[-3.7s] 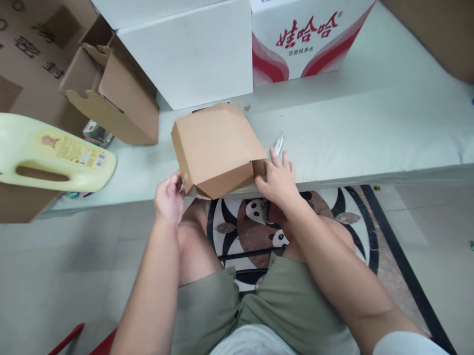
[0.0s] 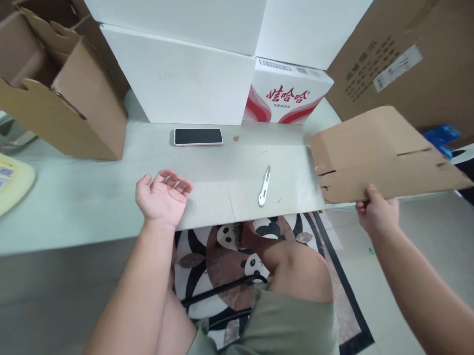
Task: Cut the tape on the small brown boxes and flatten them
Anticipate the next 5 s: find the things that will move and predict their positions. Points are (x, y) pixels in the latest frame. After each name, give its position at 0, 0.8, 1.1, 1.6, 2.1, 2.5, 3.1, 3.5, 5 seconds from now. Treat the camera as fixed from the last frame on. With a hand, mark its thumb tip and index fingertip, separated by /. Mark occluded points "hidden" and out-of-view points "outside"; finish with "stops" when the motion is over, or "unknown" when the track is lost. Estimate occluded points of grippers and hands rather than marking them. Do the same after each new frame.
small brown cardboard box: (381, 158) (321, 110) (321, 110) (321, 110) (321, 110) (321, 110) (321, 110) (321, 110) hidden
small brown cardboard box: (67, 99) (67, 99) (67, 99) (67, 99) (155, 158) (217, 203) (212, 202) (212, 205) (208, 156)
left hand: (148, 172)/(167, 174) (142, 171)/(163, 178) (94, 184)/(121, 189) (80, 195)/(98, 198) (24, 213)/(49, 212) (46, 197)/(113, 179) (77, 196)/(122, 184) (141, 193)/(155, 197) (155, 177)/(159, 180)
right hand: (361, 177)/(371, 183) (310, 185)/(312, 177) (300, 186)/(297, 182) (75, 123)/(32, 87) (185, 173)/(178, 180) (271, 222)/(264, 208) (260, 218)/(250, 201) (256, 217)/(256, 215) (236, 239)/(236, 201)

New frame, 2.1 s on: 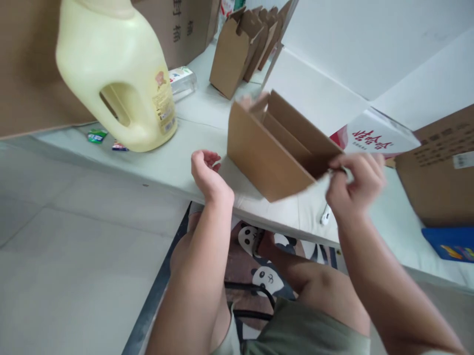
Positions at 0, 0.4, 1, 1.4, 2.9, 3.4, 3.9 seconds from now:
small brown cardboard box: (278, 146) (320, 201) (307, 198) (301, 201) (300, 160) (318, 182) (329, 191)
left hand: (200, 149)/(212, 155) (276, 149)/(289, 152) (305, 157)/(298, 159) (307, 170)/(292, 176) (274, 160)/(270, 163) (296, 180)/(289, 188) (310, 188)/(307, 174)
right hand: (338, 169)/(328, 171) (380, 236)/(374, 222) (360, 229)/(359, 211) (356, 226)/(364, 225) (335, 237)/(339, 207) (359, 241)/(360, 214) (351, 234)/(357, 218)

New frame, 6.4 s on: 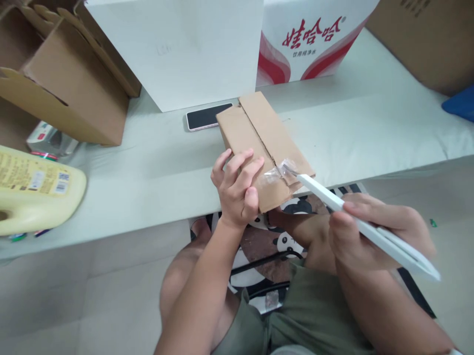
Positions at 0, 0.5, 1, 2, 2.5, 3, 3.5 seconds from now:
small brown cardboard box: (265, 150) (266, 150) (268, 150) (268, 151) (262, 148) (246, 147) (239, 142)
white utility knife: (359, 222) (340, 231) (320, 240) (350, 217) (362, 181) (298, 157) (301, 146)
left hand: (252, 188)/(264, 161) (252, 187)/(266, 161) (255, 187)/(268, 162) (253, 186)/(267, 163) (242, 188)/(255, 162) (228, 186)/(236, 161) (203, 163)/(195, 170)

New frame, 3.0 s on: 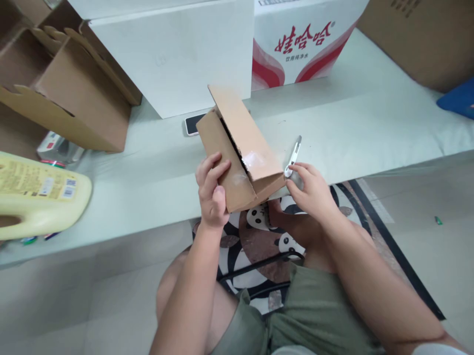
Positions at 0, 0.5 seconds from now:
white utility knife: (293, 158) (294, 147)
left hand: (222, 188)/(230, 164) (199, 167)/(192, 173)
right hand: (286, 180)/(285, 167) (271, 185)/(270, 166)

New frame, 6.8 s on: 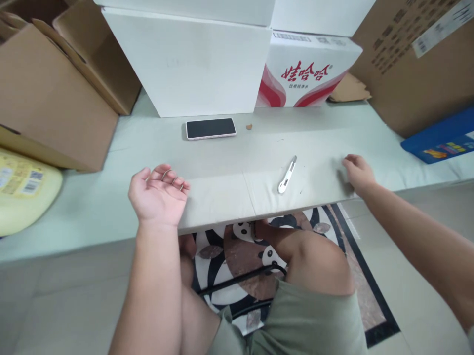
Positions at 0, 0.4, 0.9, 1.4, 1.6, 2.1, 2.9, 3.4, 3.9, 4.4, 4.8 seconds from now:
small brown cardboard box: (48, 104) (48, 104) (48, 104) (48, 104) (41, 101) (172, 137) (204, 202) (216, 198) (225, 206) (198, 180) (239, 151)
left hand: (147, 169)/(162, 169) (145, 170)/(157, 173) (91, 191)/(106, 195) (86, 185)/(100, 197) (88, 184)/(102, 196) (52, 210)/(63, 213) (100, 189)/(115, 167) (140, 189)/(153, 198) (173, 182)/(171, 170) (116, 180)/(126, 167) (186, 176)/(203, 186)
right hand: (343, 159)/(341, 155) (334, 167)/(333, 163) (308, 161)/(307, 159) outside outside (160, 166)/(165, 174) (279, 221)/(291, 194) (276, 211)/(301, 184) (291, 217)/(265, 219) (273, 192)/(260, 178) (268, 224)/(264, 181)

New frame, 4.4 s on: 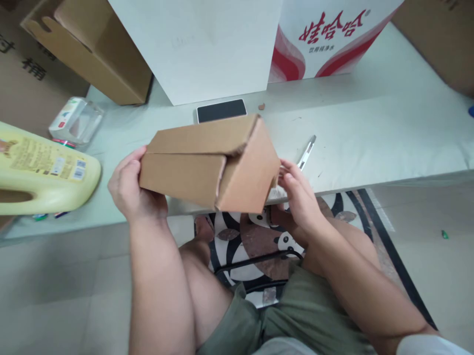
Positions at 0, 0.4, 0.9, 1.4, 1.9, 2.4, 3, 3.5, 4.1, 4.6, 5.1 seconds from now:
small brown cardboard box: (211, 165) (252, 133) (263, 147) (253, 145) (252, 145) (257, 144) (254, 144) (253, 144) (241, 132) (228, 127) (256, 143)
white utility knife: (306, 154) (306, 154) (306, 154) (303, 157) (320, 149) (325, 193) (319, 198) (312, 204) (345, 178) (328, 169) (318, 163)
left hand: (135, 163)/(142, 151) (195, 158)/(214, 169) (224, 168)/(224, 150) (219, 181)/(231, 159) (217, 182)/(229, 158) (222, 184)/(237, 160) (219, 183)/(234, 159) (218, 182)/(232, 158) (237, 198)/(218, 151) (183, 164)/(190, 148) (210, 169)/(210, 170)
right hand: (284, 173)/(271, 160) (275, 205)/(272, 160) (281, 189)/(273, 164) (292, 171)/(293, 164) (313, 165)/(311, 157) (333, 219)/(329, 200) unknown

